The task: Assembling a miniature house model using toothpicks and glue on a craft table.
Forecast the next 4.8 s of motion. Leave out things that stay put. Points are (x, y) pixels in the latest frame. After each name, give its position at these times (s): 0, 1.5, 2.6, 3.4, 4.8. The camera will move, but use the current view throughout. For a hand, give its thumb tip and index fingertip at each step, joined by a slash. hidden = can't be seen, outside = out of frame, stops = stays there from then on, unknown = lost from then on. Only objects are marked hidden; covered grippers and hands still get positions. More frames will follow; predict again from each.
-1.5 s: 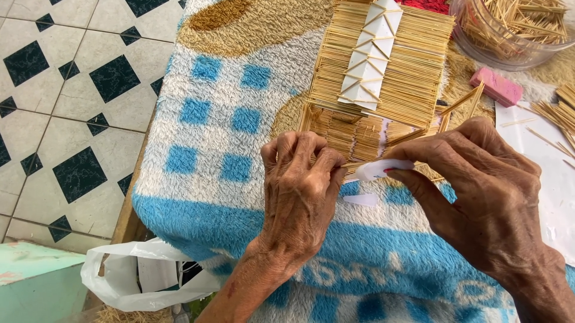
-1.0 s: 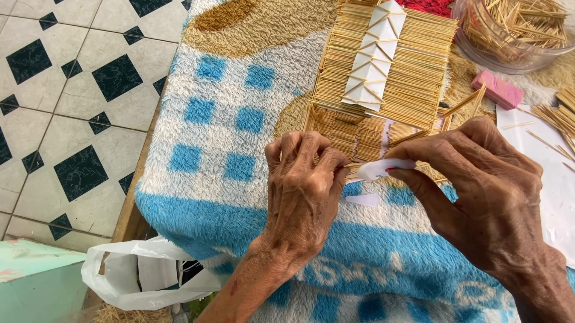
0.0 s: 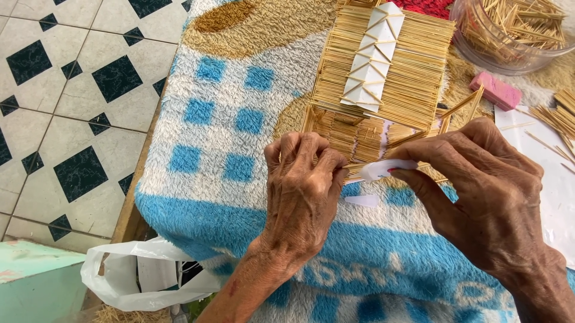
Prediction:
small white glue bottle: (385, 168) (402, 167) (412, 169) (412, 170) (448, 180)
right hand: (386, 165)/(392, 159) (403, 162)/(416, 158) (414, 161)/(419, 161) (411, 163)/(416, 163) (466, 186)/(476, 173)

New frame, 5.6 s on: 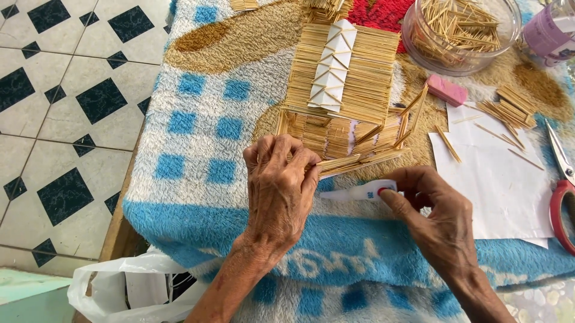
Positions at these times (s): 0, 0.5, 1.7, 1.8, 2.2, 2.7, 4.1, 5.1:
right hand: (384, 194)/(389, 181) (376, 195)/(377, 177) (352, 155)/(352, 152) (353, 155)/(352, 152) (354, 159)/(349, 153) (354, 157)/(351, 152) (355, 163)/(354, 158) (361, 159)/(359, 154)

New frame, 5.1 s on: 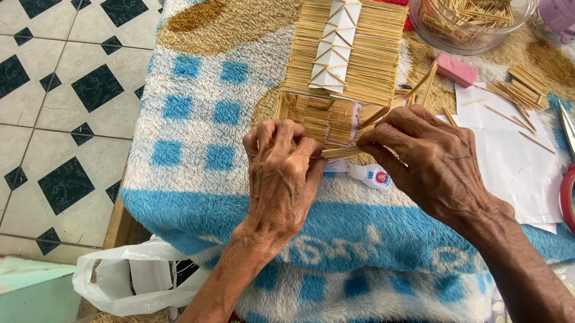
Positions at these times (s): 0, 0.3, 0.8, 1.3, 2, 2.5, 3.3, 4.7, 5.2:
narrow strip of toothpicks: (340, 152) (342, 152) (353, 150) (357, 151) (354, 152) stops
left hand: (320, 152)/(313, 154) (320, 153)/(316, 153) (328, 157)/(327, 149) (330, 158)/(328, 152) (327, 156)/(324, 159) (325, 157)/(324, 159) (324, 155)/(325, 155) stops
right hand: (364, 144)/(362, 138) (368, 143)/(360, 134) (408, 147)/(411, 147) (393, 147)/(394, 139) (390, 150)/(391, 142) (379, 147)/(381, 136) (381, 145)/(375, 140) (377, 146)/(375, 140) (386, 144)/(381, 142)

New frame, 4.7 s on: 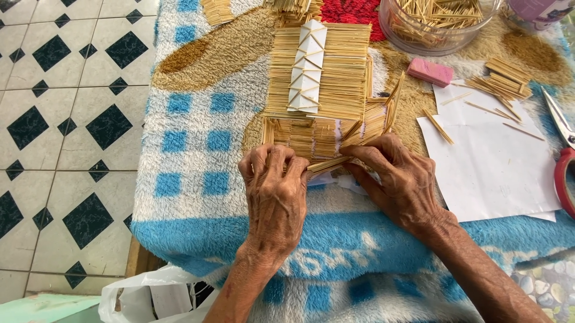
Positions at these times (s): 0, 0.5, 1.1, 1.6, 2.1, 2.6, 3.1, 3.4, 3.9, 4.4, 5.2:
narrow strip of toothpicks: (327, 164) (327, 165) (328, 164) (328, 165) (332, 171) stops
right hand: (350, 158)/(346, 153) (357, 156)/(351, 154) (359, 151)/(355, 154) (356, 151)/(355, 154) (363, 160)/(361, 157) (371, 163)/(366, 159) (368, 161)/(365, 162) (367, 160)/(365, 164) (366, 160)/(365, 162) (371, 158)/(367, 163) (364, 159)/(364, 163)

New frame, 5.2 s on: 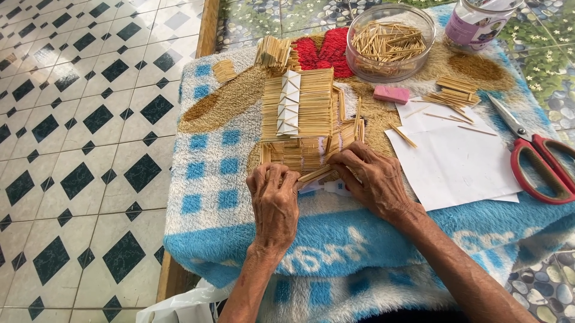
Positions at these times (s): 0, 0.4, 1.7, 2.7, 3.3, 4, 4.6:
right hand: (331, 160)/(332, 163) (331, 160)/(329, 163) (334, 162)/(331, 163) (343, 161)/(340, 159) (342, 159)/(339, 159) (344, 159)/(342, 160) (345, 159)/(346, 161)

